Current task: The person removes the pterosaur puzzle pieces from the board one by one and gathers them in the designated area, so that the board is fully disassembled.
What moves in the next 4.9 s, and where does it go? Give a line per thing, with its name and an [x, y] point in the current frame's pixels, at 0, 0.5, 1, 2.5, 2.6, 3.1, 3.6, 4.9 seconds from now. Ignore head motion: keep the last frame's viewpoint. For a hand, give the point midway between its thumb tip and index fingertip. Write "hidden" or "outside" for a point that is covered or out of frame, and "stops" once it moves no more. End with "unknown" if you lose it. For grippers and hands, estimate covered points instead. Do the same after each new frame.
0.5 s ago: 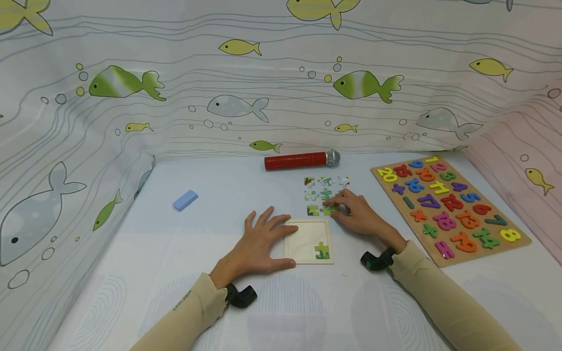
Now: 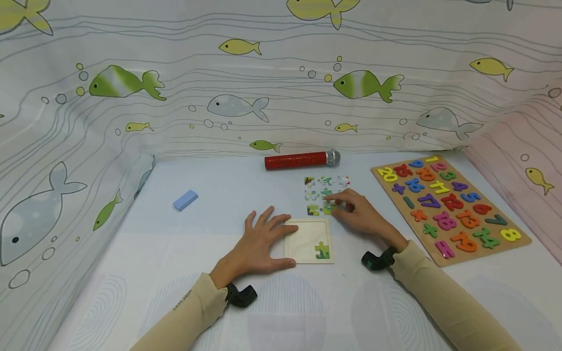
green jigsaw corner piece: [322, 252] [322, 252] [322, 252] [321, 250] [321, 250] [328, 227] [344, 209] [348, 209]
right hand: [325, 206] [317, 230] [314, 255] [315, 257] [314, 256] [321, 230] [338, 213] [343, 212]

